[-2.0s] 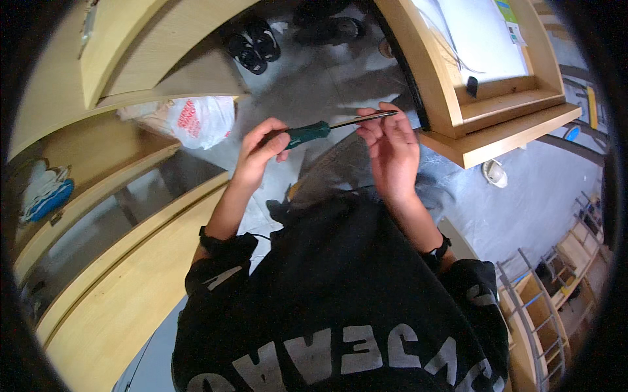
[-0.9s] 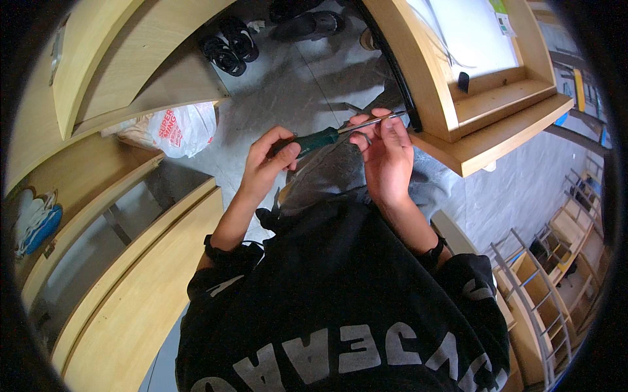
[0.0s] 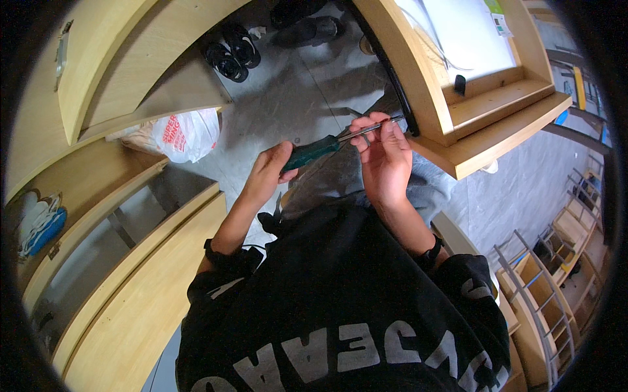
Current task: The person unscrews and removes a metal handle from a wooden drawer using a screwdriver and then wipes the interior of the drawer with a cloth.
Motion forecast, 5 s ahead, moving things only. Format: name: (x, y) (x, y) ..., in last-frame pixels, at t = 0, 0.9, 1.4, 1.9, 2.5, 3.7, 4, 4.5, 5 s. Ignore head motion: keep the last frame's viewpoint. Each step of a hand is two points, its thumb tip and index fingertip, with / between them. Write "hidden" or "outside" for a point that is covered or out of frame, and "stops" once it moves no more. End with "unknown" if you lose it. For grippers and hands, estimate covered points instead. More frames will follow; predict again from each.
green-handled screwdriver: (336, 141) (316, 139) (319, 139) (297, 170) (300, 178) (280, 165) (283, 170) (289, 170) (306, 173)
left hand: (288, 144)/(300, 155) (275, 136)/(285, 148) (284, 159)/(281, 144) (295, 184)/(291, 175) (304, 184)/(307, 161) (268, 168)/(253, 168) (268, 171)/(256, 167) (276, 169)/(263, 166) (290, 171)/(280, 165)
right hand: (390, 122)/(373, 114) (378, 124)/(363, 118) (385, 129)/(370, 124) (340, 149)/(325, 145) (335, 179)/(323, 175) (350, 167)/(353, 161) (343, 184)/(352, 180) (350, 185)/(361, 184) (376, 197)/(384, 197)

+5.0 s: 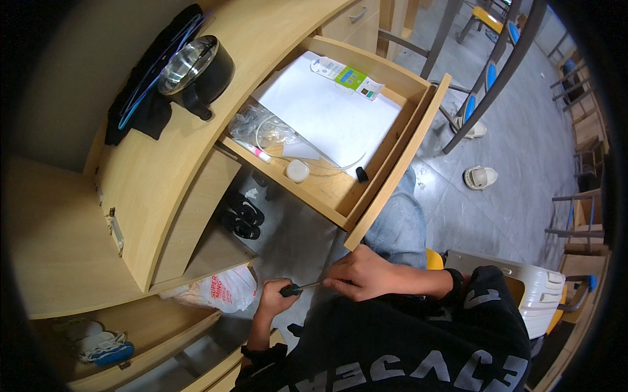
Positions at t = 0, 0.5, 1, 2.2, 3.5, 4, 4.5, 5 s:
green and white packaging card: (347, 77) (347, 77) (347, 77) (347, 77) (327, 71) (356, 50) (321, 73) (321, 73)
right hand: (330, 284)/(340, 281) (358, 262)/(365, 258) (348, 210)/(357, 205) (341, 212)/(360, 211) (382, 98)/(373, 90) (415, 48)/(402, 47) (416, 122)/(409, 114) (435, 140)/(433, 131)

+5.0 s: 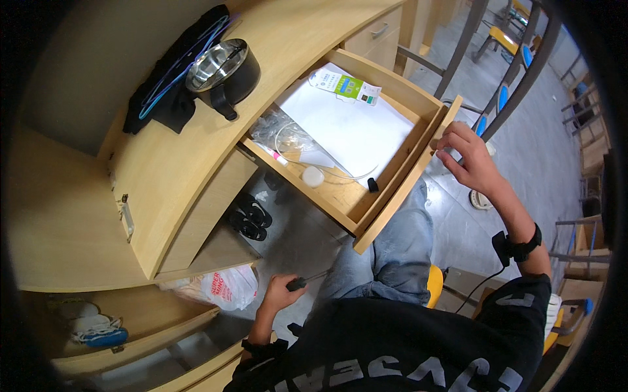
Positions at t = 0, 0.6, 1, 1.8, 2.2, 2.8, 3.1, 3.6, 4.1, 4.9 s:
green-handled screwdriver: (304, 280) (307, 280) (307, 281) (309, 281) (299, 281) (295, 279) (309, 271) (312, 269) (364, 258) (371, 251)
wide wooden drawer: (350, 144) (350, 144) (349, 144) (348, 140) (325, 122) (310, 106) (294, 116) (295, 102) stops
left hand: (307, 286)/(299, 283) (310, 284)/(301, 283) (309, 287)/(302, 283) (311, 285)/(301, 284) (302, 287)/(291, 286) (298, 285)/(288, 285) (308, 277)/(299, 274) (318, 278)/(312, 273) (358, 269)/(351, 263) (364, 266)/(358, 258)
right hand: (443, 158)/(443, 149) (441, 171)/(437, 164) (430, 172)/(426, 157) (405, 178)/(403, 164) (356, 137)/(352, 125) (308, 119)/(309, 104) (295, 137)/(285, 116) (388, 182)/(384, 171) (388, 195)/(385, 172) (415, 185)/(415, 170)

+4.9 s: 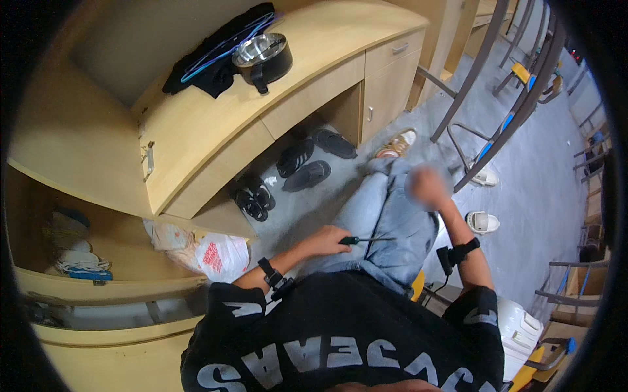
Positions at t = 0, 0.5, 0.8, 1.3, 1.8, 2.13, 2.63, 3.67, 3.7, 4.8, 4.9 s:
green-handled screwdriver: (359, 239) (350, 235) (355, 228) (374, 149) (370, 151) (361, 156) (355, 155) (362, 151) (364, 151) (368, 145) (366, 145)
small wooden drawer with metal handle: (395, 51) (395, 51) (395, 51) (395, 51) (395, 51) (397, 48) (410, 58) (427, 77) stops
white cloth: hidden hidden hidden hidden hidden hidden (388, 59) (425, 72) (427, 73) (390, 57) (393, 55)
chair with yellow seat: (417, 285) (372, 260) (363, 262) (390, 199) (403, 183) stops
left hand: (350, 251)/(347, 244) (340, 238)/(334, 236) (350, 232)/(336, 233) (365, 160)/(356, 165) (365, 162)/(355, 168) (359, 166)/(349, 172) (354, 165)/(345, 171) (360, 160)/(349, 166) (360, 160)/(349, 166) (366, 154)/(354, 160) (365, 154)/(353, 161)
right hand: (410, 190)/(413, 178) (372, 260)/(373, 259) (372, 266)/(370, 264) (402, 211)/(405, 212) (412, 171)/(411, 176) (404, 71)/(402, 62) (426, 86)/(423, 75) (423, 64)/(432, 59) (422, 68)/(430, 61) (400, 63)/(388, 51) (405, 61)/(393, 47)

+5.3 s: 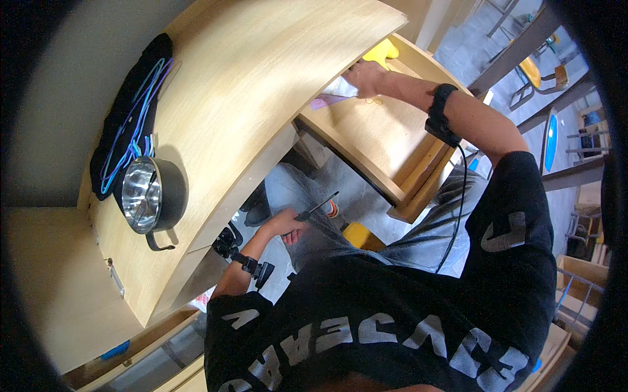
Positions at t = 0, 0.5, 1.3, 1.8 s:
green-handled screwdriver: (309, 213) (305, 219) (377, 152) (430, 105)
white cloth: (341, 88) (334, 94) (376, 101) (376, 101)
left hand: (308, 227)/(297, 235) (305, 230)/(294, 239) (368, 170)/(364, 156) (421, 107)/(421, 100)
right hand: (361, 94)/(344, 71) (357, 89)/(335, 74) (413, 194)/(420, 195) (418, 206)/(422, 205)

